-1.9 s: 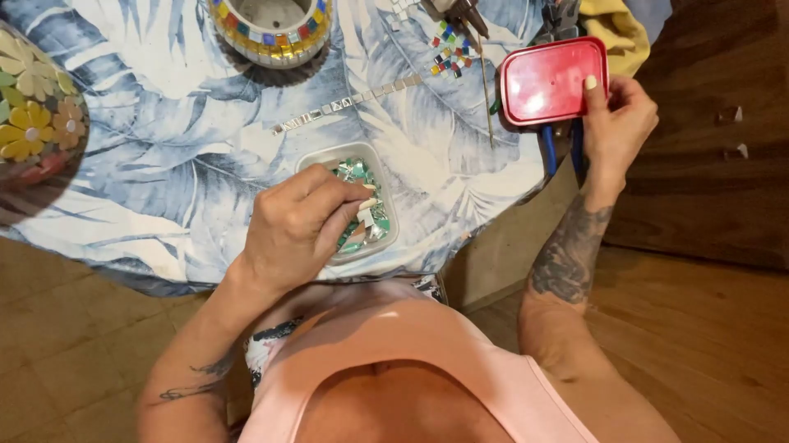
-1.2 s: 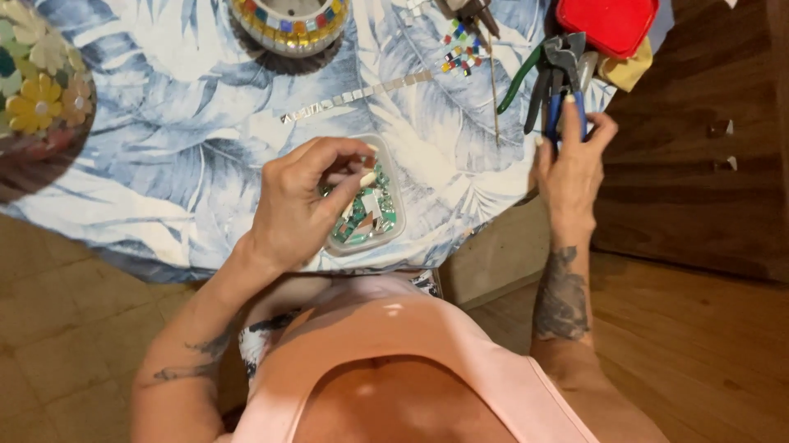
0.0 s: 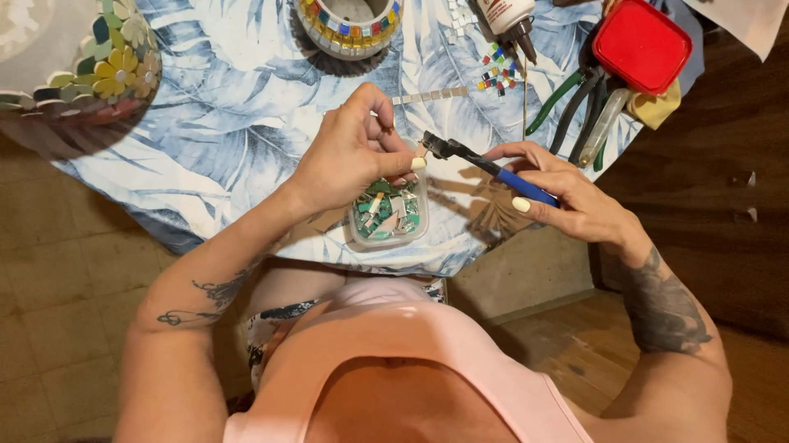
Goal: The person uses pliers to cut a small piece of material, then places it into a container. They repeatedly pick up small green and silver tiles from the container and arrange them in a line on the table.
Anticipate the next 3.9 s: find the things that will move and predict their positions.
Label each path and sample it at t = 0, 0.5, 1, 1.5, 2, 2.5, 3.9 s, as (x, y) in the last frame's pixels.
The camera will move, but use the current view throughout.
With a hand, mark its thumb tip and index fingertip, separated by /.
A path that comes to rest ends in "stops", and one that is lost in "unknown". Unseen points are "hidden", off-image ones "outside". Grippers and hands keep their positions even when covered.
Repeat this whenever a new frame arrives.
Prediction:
blue-handled tile pliers: (491, 169) (476, 170) (478, 171) (475, 166) (473, 168) (482, 168) (609, 103)
small mirror tile piece: (419, 150) (411, 158) (413, 151) hidden hidden hidden (287, 145)
left hand: (410, 164)/(394, 124) (405, 166)/(390, 129) (414, 159)/(419, 138) (406, 151)/(417, 87) (400, 118)/(423, 118) (408, 120)/(427, 120) (177, 108)/(294, 69)
right hand: (515, 206)/(519, 208) (499, 206)/(510, 213) (500, 204)/(511, 212) (494, 201)/(505, 208) (513, 207)/(510, 197) (511, 201)/(505, 191) (601, 139)/(599, 108)

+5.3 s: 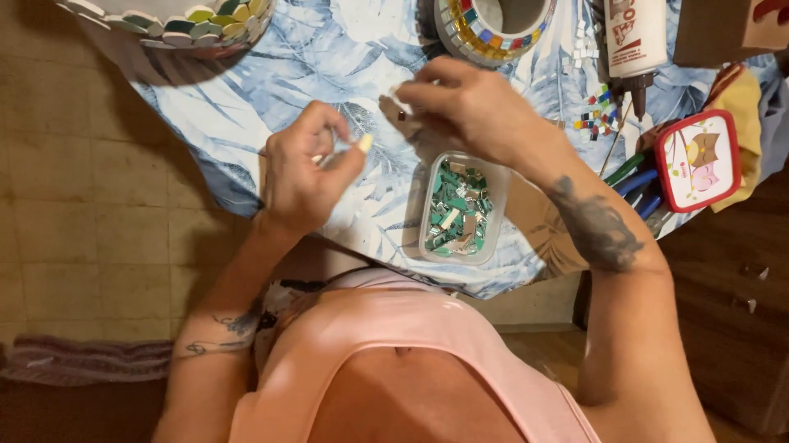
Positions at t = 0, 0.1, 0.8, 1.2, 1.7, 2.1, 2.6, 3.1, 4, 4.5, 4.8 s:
left hand: (361, 146)/(345, 143) (367, 137)/(365, 113) (408, 124)/(406, 100) (404, 115)/(406, 97) (411, 111)/(411, 94) (385, 120)/(388, 90) (386, 133)/(417, 104) (397, 131)/(378, 109) (403, 111)/(399, 96) stops
right hand: (417, 128)/(400, 93) (479, 93)/(455, 65) (561, 157)/(563, 155) (560, 157)/(562, 159) (558, 155)/(562, 155) (568, 154)/(565, 153) (569, 157)/(567, 154) (561, 158)/(560, 156) stops

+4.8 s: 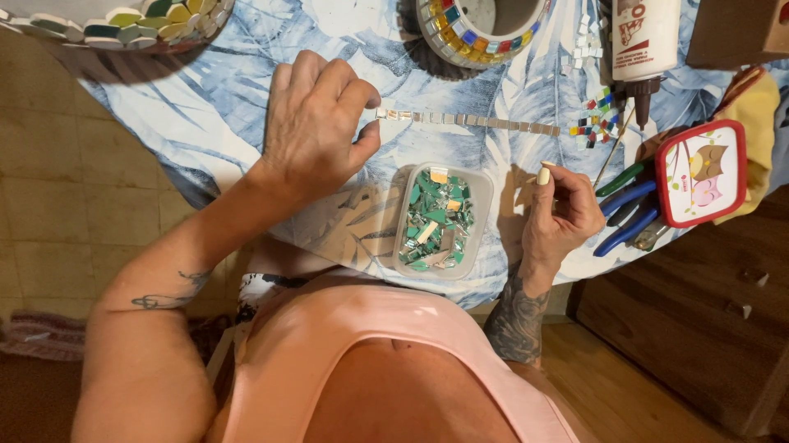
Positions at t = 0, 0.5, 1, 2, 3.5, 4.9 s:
left hand: (374, 119)/(370, 101) (346, 129)/(337, 111) (369, 133)/(372, 111) (370, 120)/(368, 105) (417, 201)/(419, 185) (471, 235)/(492, 196)
right hand: (548, 171)/(548, 168) (552, 172)/(549, 169) (541, 183)/(537, 175) (547, 179)/(547, 172) (553, 197)/(557, 187) (526, 204)/(531, 185)

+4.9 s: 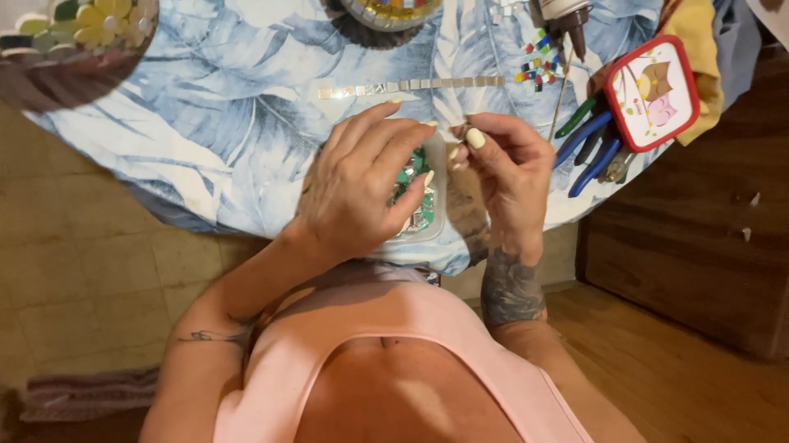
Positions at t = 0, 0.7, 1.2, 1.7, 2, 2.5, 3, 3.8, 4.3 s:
small square mirror tile: hidden (442, 159) (293, 107) (280, 91) (293, 96) (299, 93) (304, 92) (313, 91) (313, 91)
left hand: (421, 175)/(430, 129) (429, 162)/(454, 141) (293, 102)/(279, 96) (278, 103)/(269, 81) (288, 95)/(282, 83) (295, 90)/(285, 80) (304, 93)/(288, 70) (401, 152)/(396, 171) (276, 100)/(282, 93)
right hand: (472, 137)/(474, 119) (452, 160)/(461, 130) (468, 137)/(472, 125) (495, 125)/(498, 119) (497, 123)/(501, 119) stops

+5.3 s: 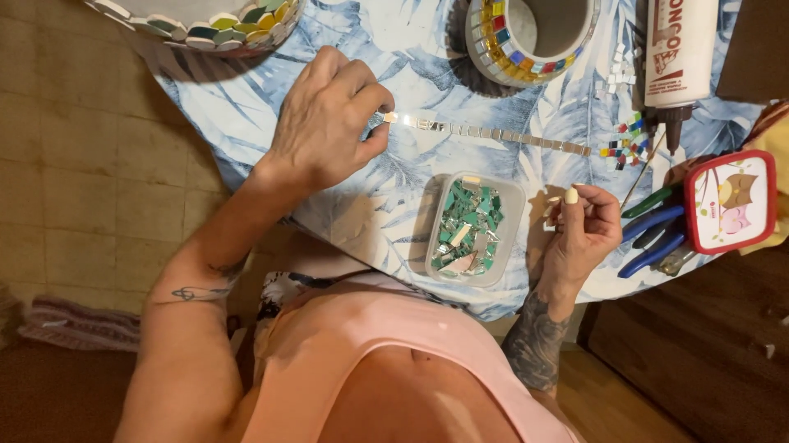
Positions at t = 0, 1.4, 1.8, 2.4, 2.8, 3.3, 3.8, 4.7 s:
left hand: (386, 121)/(382, 106) (381, 145)/(378, 129) (479, 232)/(491, 204) (456, 204)/(452, 220) (472, 221)/(458, 227) (474, 230)/(461, 225) (466, 233)/(461, 223) (462, 226)/(464, 202)
right hand: (572, 191)/(575, 190) (583, 200)/(587, 199) (581, 206)/(584, 203) (564, 223)/(574, 214) (544, 225)/(539, 214) (500, 222)/(498, 204) (524, 235)/(511, 220) (508, 225)/(504, 224)

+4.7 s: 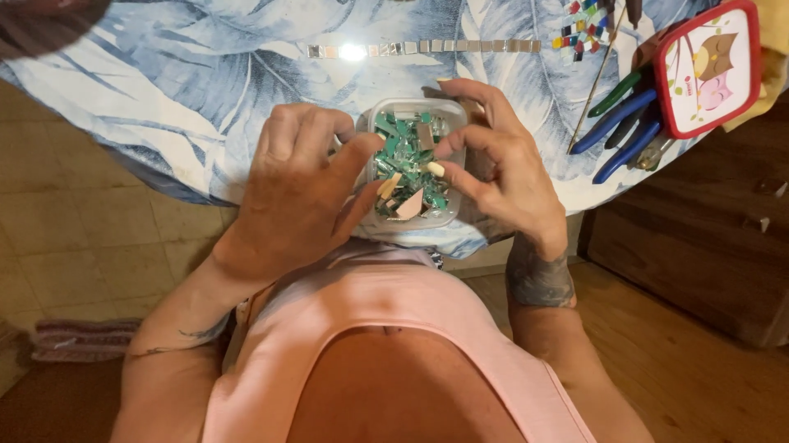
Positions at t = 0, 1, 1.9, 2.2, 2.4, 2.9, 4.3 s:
left hand: (379, 172)/(371, 143) (418, 165)/(416, 153) (375, 184)/(364, 144) (377, 176)/(365, 144) (378, 177)/(365, 143) (376, 176)/(367, 145) (446, 193)/(450, 164)
right hand: (438, 160)/(436, 159) (461, 162)/(441, 154) (408, 159)/(388, 147) (434, 175)/(417, 158) (437, 185)/(433, 167) (395, 133)/(390, 133) (456, 167)/(500, 163)

